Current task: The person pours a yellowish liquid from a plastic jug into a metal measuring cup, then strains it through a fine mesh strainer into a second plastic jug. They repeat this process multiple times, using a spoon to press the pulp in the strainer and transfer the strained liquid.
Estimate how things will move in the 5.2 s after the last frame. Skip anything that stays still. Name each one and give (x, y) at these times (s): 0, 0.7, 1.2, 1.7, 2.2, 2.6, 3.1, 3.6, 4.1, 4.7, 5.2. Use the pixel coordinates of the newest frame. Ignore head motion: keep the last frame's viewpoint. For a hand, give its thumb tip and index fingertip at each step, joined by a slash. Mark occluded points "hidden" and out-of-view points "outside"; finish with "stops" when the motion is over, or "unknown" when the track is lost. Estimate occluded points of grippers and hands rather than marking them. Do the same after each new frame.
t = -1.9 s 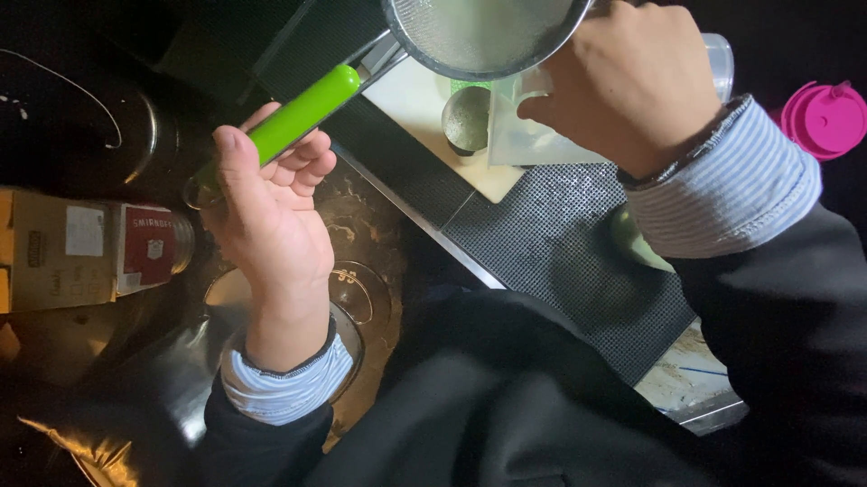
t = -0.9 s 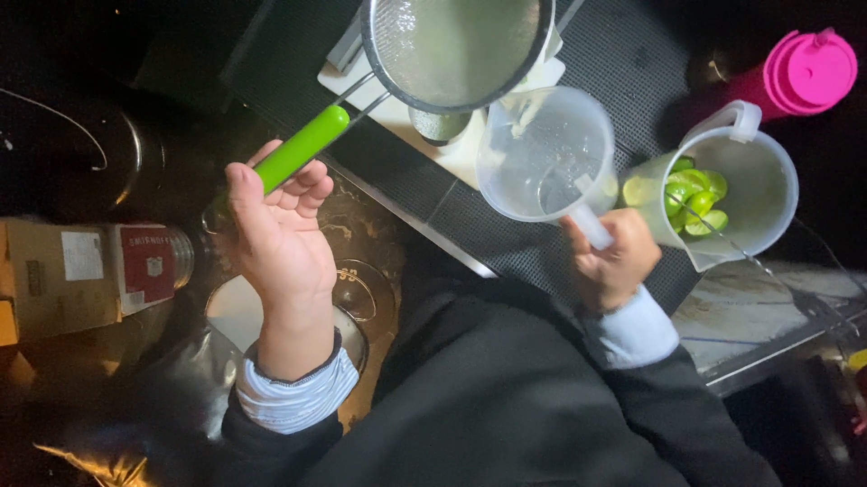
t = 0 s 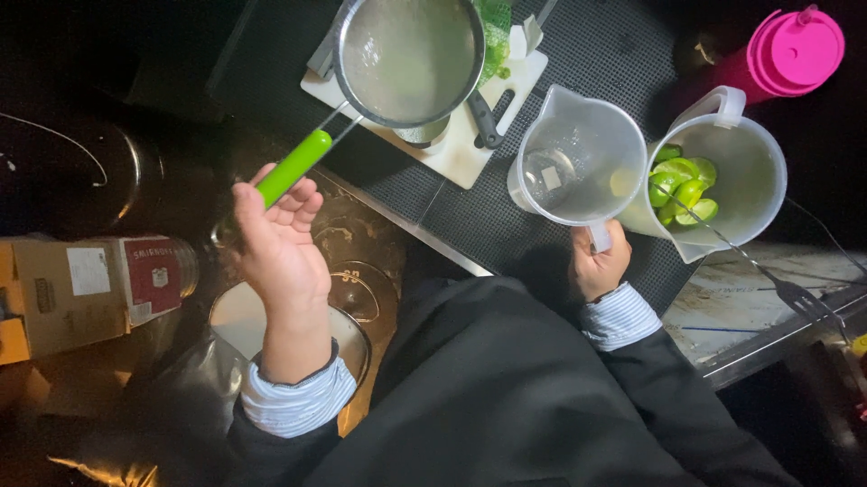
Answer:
mesh strainer with green handle: (401, 65) (574, 163) (576, 161) (576, 161) (576, 161) (579, 163) stops
metal shaker cup: (421, 133) (421, 133) (413, 111) (376, 103) (325, 134) (334, 148) (384, 139) (478, 145) (512, 140) (519, 144) (511, 143)
long bar spoon with fork end: (736, 249) (736, 249) (736, 249) (752, 250) (795, 247) (657, 237) (679, 275) (754, 267) (742, 263) (744, 264) (748, 268)
left hand: (237, 193)/(273, 168) (444, 197)/(441, 178) (439, 152)/(372, 105) (415, 133)/(351, 96) (371, 155)/(327, 131) (376, 174)/(318, 147) (424, 175)/(372, 132) (498, 185)/(459, 104) (505, 190)/(499, 93) (495, 169)/(517, 96) (480, 161)/(521, 101)
right hand: (583, 232)/(589, 232) (572, 230)/(585, 223) (646, 284)/(698, 300) (768, 252)/(757, 254) (863, 365)/(838, 320) (663, 251)/(647, 239) (691, 304)/(674, 281) (799, 295)/(799, 289) (770, 283)/(776, 276) (771, 288)/(774, 281) (767, 293)/(769, 285)

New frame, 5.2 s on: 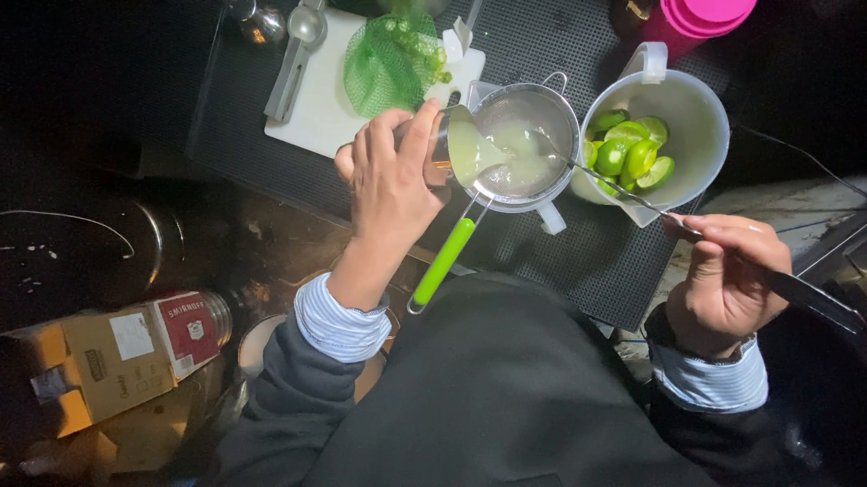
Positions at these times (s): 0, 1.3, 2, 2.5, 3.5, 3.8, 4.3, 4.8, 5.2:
metal shaker cup: (436, 146) (432, 146) (432, 146) (426, 148) (404, 148) (403, 148) (399, 141) (411, 126) (415, 136)
long bar spoon with fork end: (680, 222) (648, 230) (646, 236) (652, 232) (647, 238) (648, 236) (651, 237) (655, 241) (656, 243)
left hand: (417, 169)/(432, 106) (417, 168)/(438, 104) (413, 164)/(440, 108) (407, 173)/(443, 111) (399, 169)/(445, 109) (402, 158)/(453, 109) (406, 142)/(459, 111) (419, 123)/(469, 100) (445, 178)/(379, 106)
right hand: (708, 243)/(714, 234) (663, 258)/(654, 248) (660, 275)/(654, 254) (665, 261)/(661, 252) (669, 310)/(661, 256) (674, 306)/(663, 255) (674, 303)/(664, 257) (682, 312)/(671, 260) (667, 258)/(667, 258)

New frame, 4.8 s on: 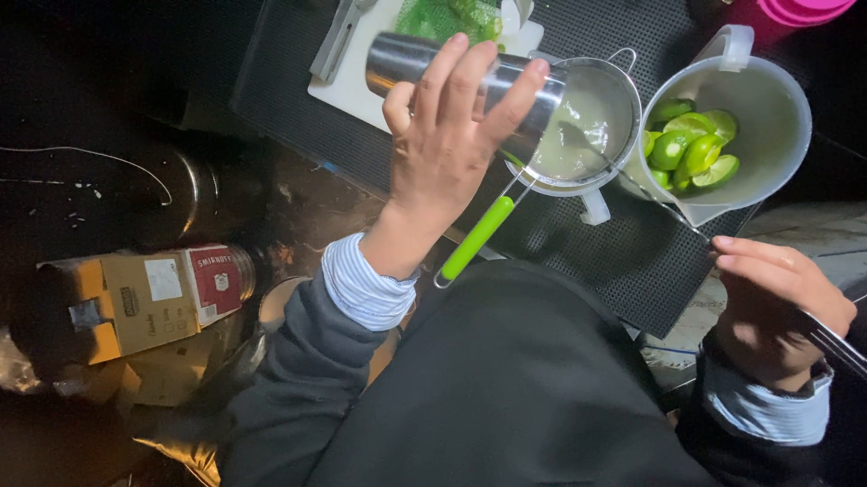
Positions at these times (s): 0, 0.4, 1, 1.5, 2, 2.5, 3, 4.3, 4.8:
metal shaker cup: (467, 89) (467, 103) (437, 115) (429, 101) stops
long bar spoon with fork end: (710, 243) (710, 245) (697, 214) (678, 206) (692, 200) (673, 202) (663, 211) (670, 208) (673, 205)
left hand: (473, 89)/(534, 65) (489, 153)/(433, 69) (475, 145)/(414, 108) (448, 173)/(417, 148) (496, 248)/(510, 223) (491, 243)/(509, 232) (493, 244)/(509, 230) (476, 237)/(484, 204) (473, 236)/(483, 204)
right hand: (731, 321)/(725, 265) (723, 262)/(722, 262) (727, 242)/(727, 232) (681, 227)/(669, 211) (699, 209)/(700, 202) (676, 214)/(676, 206) (671, 268)/(664, 213) (675, 219)/(660, 210) (677, 215)/(670, 206)

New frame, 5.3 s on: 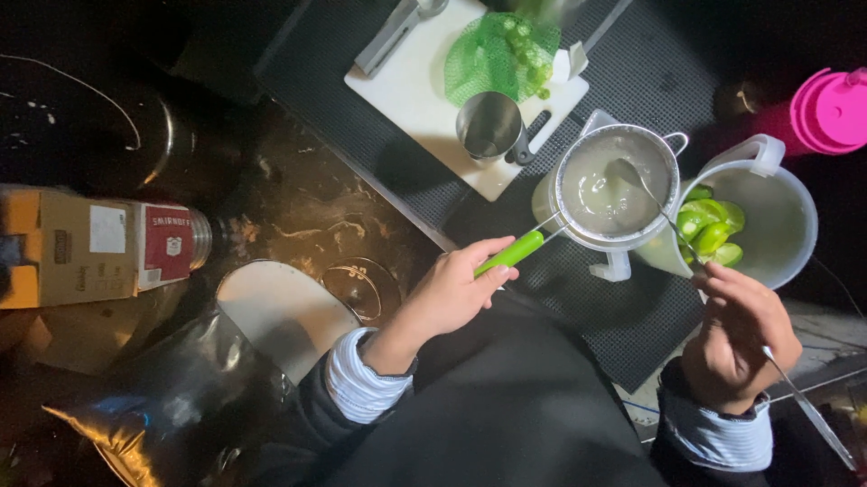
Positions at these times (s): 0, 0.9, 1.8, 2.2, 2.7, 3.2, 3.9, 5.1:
right hand: (715, 295)/(709, 283) (712, 300)/(705, 293) (714, 296)/(704, 292) (709, 304)/(701, 293) (721, 295)/(712, 288) (713, 294)/(706, 289) (733, 296)/(716, 294) (745, 297)/(735, 291)

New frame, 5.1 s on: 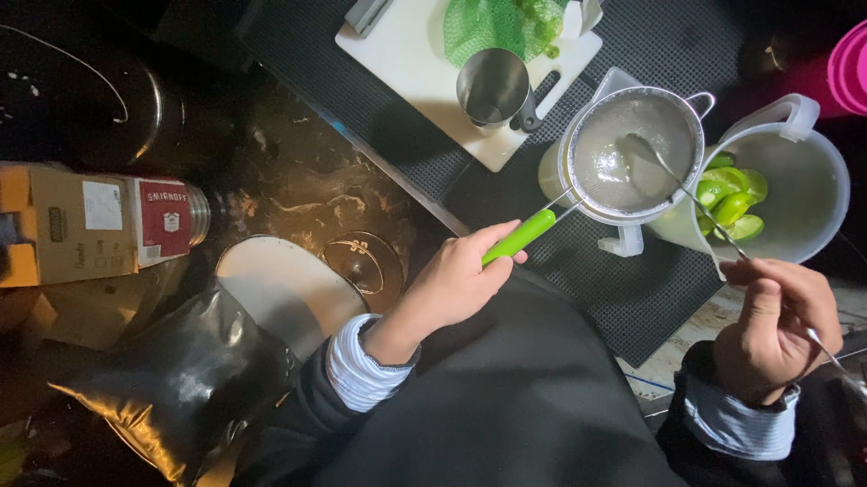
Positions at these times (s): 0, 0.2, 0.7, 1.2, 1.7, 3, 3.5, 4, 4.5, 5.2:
long bar spoon with fork end: (745, 260) (729, 266) (740, 261) (740, 263) (727, 269) (741, 265) (743, 258) (727, 265) (728, 267) (739, 261)
right hand: (766, 272)/(755, 265) (753, 268)/(734, 268) (759, 267)/(746, 264) (758, 269)/(745, 263) (752, 280)/(746, 274) (763, 280)/(758, 275) (763, 278)/(756, 272) (754, 277)/(745, 273) (754, 280)/(748, 274) (759, 279)/(754, 275)

